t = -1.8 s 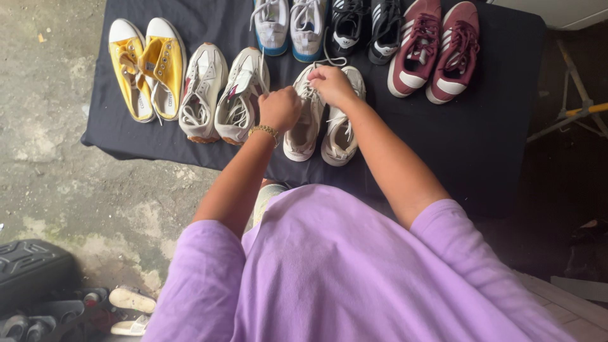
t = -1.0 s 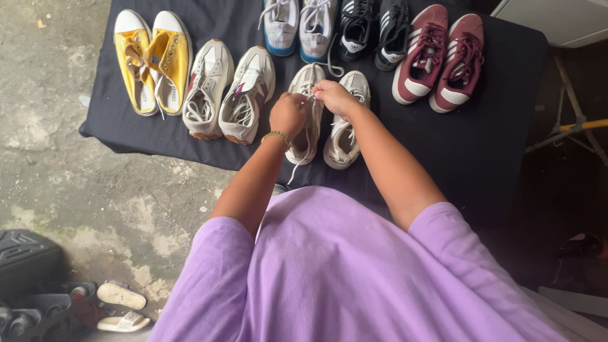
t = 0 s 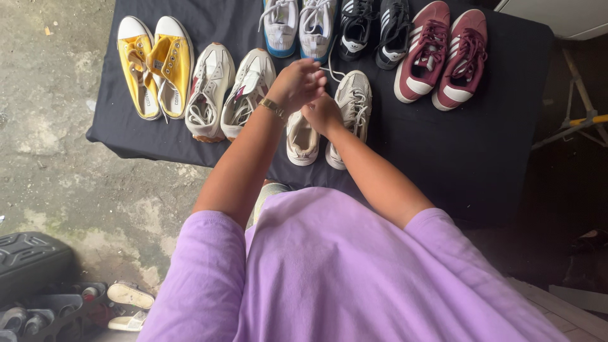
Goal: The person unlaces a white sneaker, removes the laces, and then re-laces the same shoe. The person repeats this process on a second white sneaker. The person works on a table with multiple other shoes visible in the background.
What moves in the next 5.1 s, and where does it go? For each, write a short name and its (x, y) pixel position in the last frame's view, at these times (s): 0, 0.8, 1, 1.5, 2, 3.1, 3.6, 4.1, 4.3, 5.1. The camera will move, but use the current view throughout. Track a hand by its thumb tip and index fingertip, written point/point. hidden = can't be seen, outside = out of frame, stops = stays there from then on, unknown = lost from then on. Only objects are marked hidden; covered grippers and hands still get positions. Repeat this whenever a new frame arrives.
white shoelace: (319, 87) (298, 77) (302, 88) (308, 97) (310, 98) (315, 90) (309, 82) (305, 83) (306, 79) (310, 86)
left hand: (314, 62)/(316, 64) (271, 76)/(266, 70) (274, 85)/(268, 77) (310, 119)/(306, 98) (313, 112)/(311, 105) (321, 50)/(330, 58) (303, 55)/(307, 46) (299, 114)/(296, 105) (302, 114)/(298, 103) (307, 93)/(298, 97)
right hand: (303, 105)/(305, 103) (304, 36)/(303, 40) (314, 75)/(313, 76) (314, 100)/(314, 101) (313, 99)/(313, 103) (312, 107)/(313, 103) (307, 109)/(308, 104) (302, 102)/(297, 100) (305, 102)/(305, 103) (302, 111)/(308, 93)

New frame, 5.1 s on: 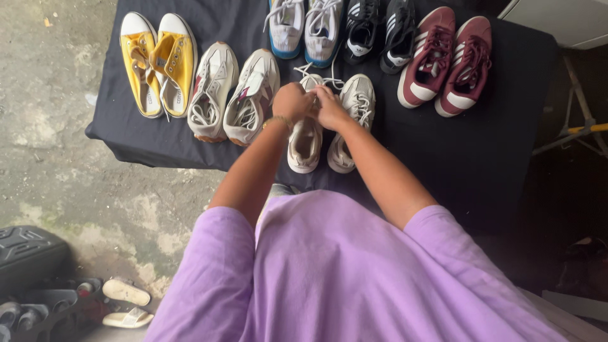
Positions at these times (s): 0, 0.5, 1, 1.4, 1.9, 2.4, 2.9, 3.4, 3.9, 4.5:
white shoelace: (313, 87) (305, 80) (297, 90) (291, 97) (296, 100) (294, 96) (297, 94) (315, 77) (314, 75) (297, 96)
left hand: (309, 94)/(300, 98) (309, 52)/(298, 54) unknown
right hand: (304, 112)/(310, 94) (303, 119)/(312, 90) (302, 113)/(317, 104) (298, 72)/(300, 72) (306, 102)/(309, 102) (309, 102)/(309, 103) (304, 99)/(307, 100) (315, 35)/(318, 24) (335, 17)/(340, 19) (303, 114)/(302, 112)

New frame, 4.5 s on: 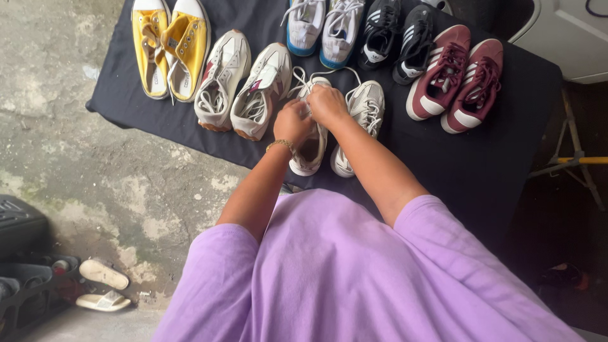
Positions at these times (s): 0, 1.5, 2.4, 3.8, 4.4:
white shoelace: (310, 86) (324, 77) (314, 94) (325, 88) (336, 71)
left hand: (313, 118)/(306, 103) outside/(336, 3) (303, 98)/(305, 88) (317, 118)/(318, 90) (320, 119)/(315, 88)
right hand: (313, 106)/(311, 104) (316, 117)/(315, 91) (321, 93)/(323, 90) (328, 75)/(326, 82) (356, 22)/(372, 28)

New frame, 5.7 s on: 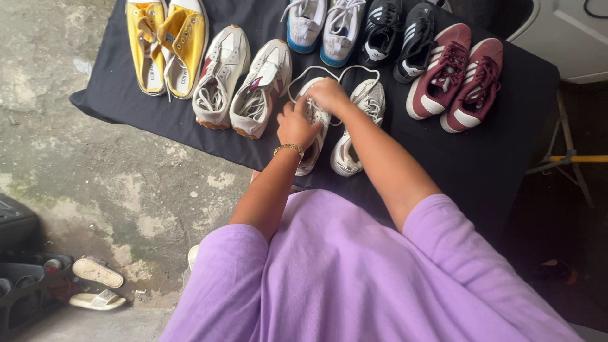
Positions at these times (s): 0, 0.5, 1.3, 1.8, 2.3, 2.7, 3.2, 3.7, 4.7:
white mesh sneaker: (312, 126) (310, 124) (311, 123) (311, 123) (310, 122) (308, 111) (304, 109) (311, 109) (309, 106)
white shoelace: (320, 82) (327, 70) (350, 75) (357, 90) (359, 56) (337, 56) (341, 72) (335, 67) (337, 101)
left hand: (319, 127)/(305, 98) (317, 122)/(303, 95) (332, 59)/(330, 59) unknown
right hand: (308, 94)/(309, 97) outside/(353, 6) outside/(373, 14) outside/(378, 15) outside/(406, 1) (336, 44)/(338, 32) (313, 96)/(322, 88) (354, 38)/(330, 39) (373, 35)/(351, 48)

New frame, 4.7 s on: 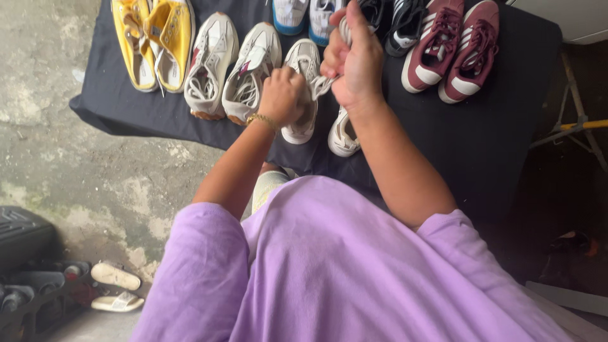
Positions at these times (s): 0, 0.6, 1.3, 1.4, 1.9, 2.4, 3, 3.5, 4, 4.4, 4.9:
white mesh sneaker: (300, 92) (300, 86) (303, 88) (306, 87) (305, 81) stops
white mesh sneaker: (350, 109) (350, 109) (350, 109) (350, 109) (360, 103) (357, 108) (340, 92) stops
white shoelace: (322, 83) (307, 70) (308, 92) (312, 95) (318, 71) stops
white shoelace: (365, 96) (365, 96) (365, 96) (368, 96) (379, 94) (428, 90) (359, 86) (359, 75) (349, 74) (354, 82) (347, 84)
left hand: (298, 101)/(299, 78) (297, 69)/(295, 68) (302, 71)/(304, 64) (318, 71)/(319, 63) (362, 103)/(355, 100) (414, 45)/(405, 52) (347, 46)/(343, 54) (320, 64)/(320, 51) (322, 75)/(327, 66) (329, 67)/(334, 59) (328, 100)/(323, 91)
right hand: (358, 9)/(336, 26) (294, 90)/(301, 76) (311, 93)/(312, 91) (343, 81)/(342, 80) (366, 117)/(372, 91) (363, 110)/(377, 88) (339, 100)/(343, 90) (396, 26)/(387, 48) (344, 95)/(347, 90) (355, 67)/(356, 83) (343, 91)/(340, 85)

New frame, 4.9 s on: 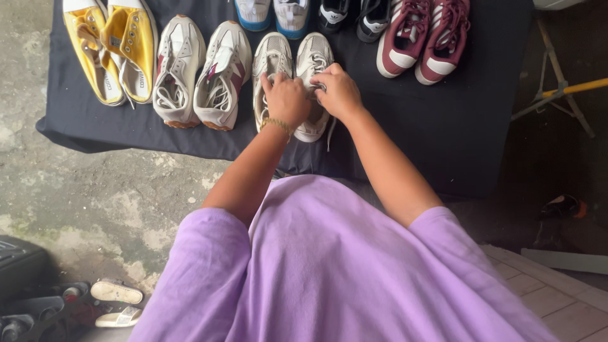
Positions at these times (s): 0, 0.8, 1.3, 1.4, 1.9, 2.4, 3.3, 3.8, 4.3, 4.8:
white mesh sneaker: (313, 87) (320, 85) (314, 86) (315, 87) (313, 92) (313, 91) (314, 93) (310, 81) (306, 64) (300, 81)
white shoelace: (316, 81) (319, 82) (318, 78) (319, 78) (319, 71) (320, 84) (327, 76) (301, 54) (298, 73) (292, 71)
left hand: (305, 97)/(299, 89) (305, 95)/(301, 90) (305, 94)/(301, 91) (304, 95)/(300, 91) (305, 98)/(297, 91) (310, 90)/(315, 77) (320, 104)/(321, 82) (321, 62)/(313, 66) (303, 49)/(307, 51) (302, 70)/(293, 67)
right hand: (318, 87)/(314, 81) (319, 64)/(318, 69) (334, 52)/(330, 55) (325, 61)/(325, 67) (323, 51)/(324, 51) (326, 91)/(330, 89) (342, 53)/(343, 51) (341, 38)/(342, 33) (302, 58)/(304, 52) (295, 56)/(294, 55)

